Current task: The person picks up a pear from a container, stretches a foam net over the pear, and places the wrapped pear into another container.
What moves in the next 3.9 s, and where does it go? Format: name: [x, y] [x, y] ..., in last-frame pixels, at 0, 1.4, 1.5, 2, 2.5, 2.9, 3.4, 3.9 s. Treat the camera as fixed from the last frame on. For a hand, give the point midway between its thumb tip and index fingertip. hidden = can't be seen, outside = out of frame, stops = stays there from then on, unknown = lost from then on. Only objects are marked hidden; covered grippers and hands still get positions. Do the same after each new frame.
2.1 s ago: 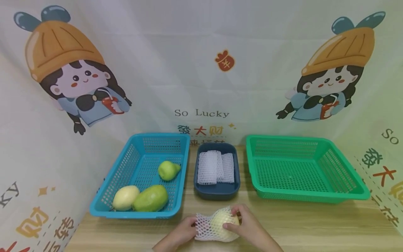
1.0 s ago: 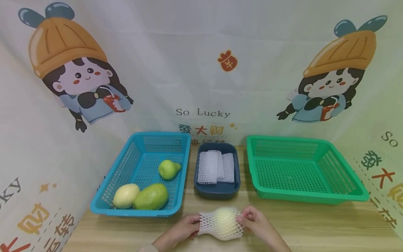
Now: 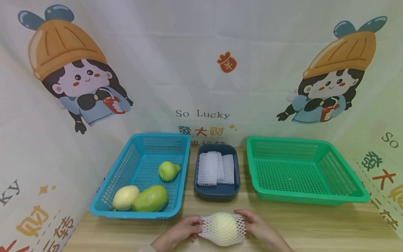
pale yellow fruit: [224, 228] [223, 228] [223, 227] [223, 224] [224, 223] [228, 219] [225, 213] [224, 211]
white foam net: [222, 229] [223, 228] [223, 228] [223, 225] [225, 224] [225, 218] [220, 211] [220, 209]
right hand: [231, 212] [231, 212] [231, 212] [231, 212] [236, 203] [225, 205] [217, 209] [220, 204]

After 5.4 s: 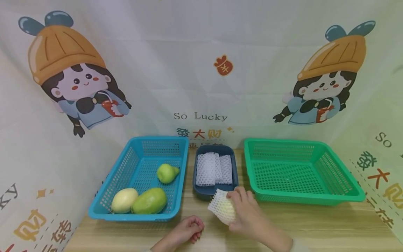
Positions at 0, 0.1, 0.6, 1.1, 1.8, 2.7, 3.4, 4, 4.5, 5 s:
pale yellow fruit: [228, 209] [229, 207] [237, 192] [249, 174] [267, 157] [264, 154] [265, 163] [271, 165] stops
white foam net: [224, 206] [225, 204] [234, 190] [247, 173] [267, 157] [264, 154] [263, 163] [270, 165] stops
left hand: [199, 220] [200, 220] [200, 217] [197, 211] [173, 209] stops
right hand: [225, 204] [226, 201] [233, 188] [243, 170] [258, 151] [255, 149] [254, 160] [259, 156] [257, 150] [248, 150]

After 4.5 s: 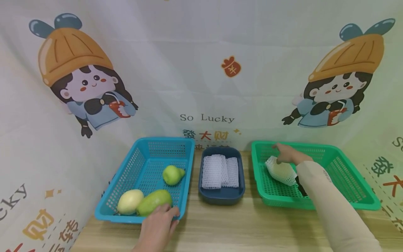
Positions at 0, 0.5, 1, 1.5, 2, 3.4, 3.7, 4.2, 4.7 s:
left hand: [176, 213] [176, 213] [176, 213] [176, 212] [176, 212] [172, 185] [171, 174] [171, 160] [175, 162]
right hand: [264, 153] [255, 153] [253, 169] [261, 192] stops

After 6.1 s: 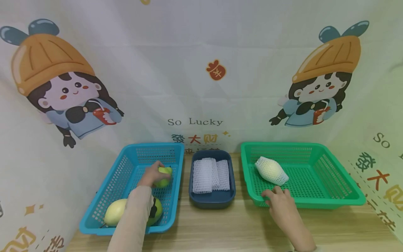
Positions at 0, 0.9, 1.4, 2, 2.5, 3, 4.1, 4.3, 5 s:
green pear: [163, 176] [175, 157] [198, 174] [213, 209] [216, 230] [213, 235] stops
left hand: [165, 169] [173, 151] [195, 168] [211, 204] [214, 223] [208, 229] [200, 220] [197, 214] [205, 197]

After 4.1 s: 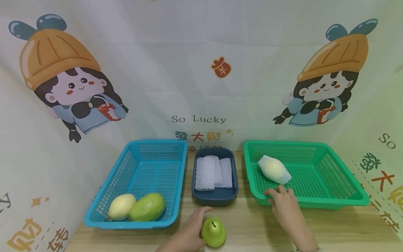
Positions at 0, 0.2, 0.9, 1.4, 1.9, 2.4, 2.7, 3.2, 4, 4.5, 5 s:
white foam net: [205, 174] [205, 174] [205, 174] [205, 174] [205, 174] [205, 174] [205, 174] [205, 174] [206, 173] [205, 168] [206, 156]
left hand: [202, 217] [200, 210] [208, 195] stops
right hand: [257, 192] [257, 193] [257, 193] [257, 192] [252, 186] [219, 171] [211, 174] [208, 175] [209, 174] [207, 168] [208, 161]

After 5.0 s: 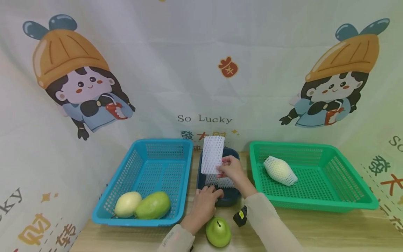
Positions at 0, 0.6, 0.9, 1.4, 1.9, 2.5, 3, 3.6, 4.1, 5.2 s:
white foam net: [212, 155] [221, 157] [228, 165] [239, 179] [238, 185] [234, 188] [232, 197] [226, 207] [225, 213] [228, 220]
left hand: [212, 195] [212, 195] [212, 194] [212, 193] [213, 192] [210, 192] [212, 219] [215, 221] stops
right hand: [213, 161] [222, 166] [228, 174] [239, 187] [238, 193] [236, 196] [233, 204] [229, 212] [226, 217] [219, 217]

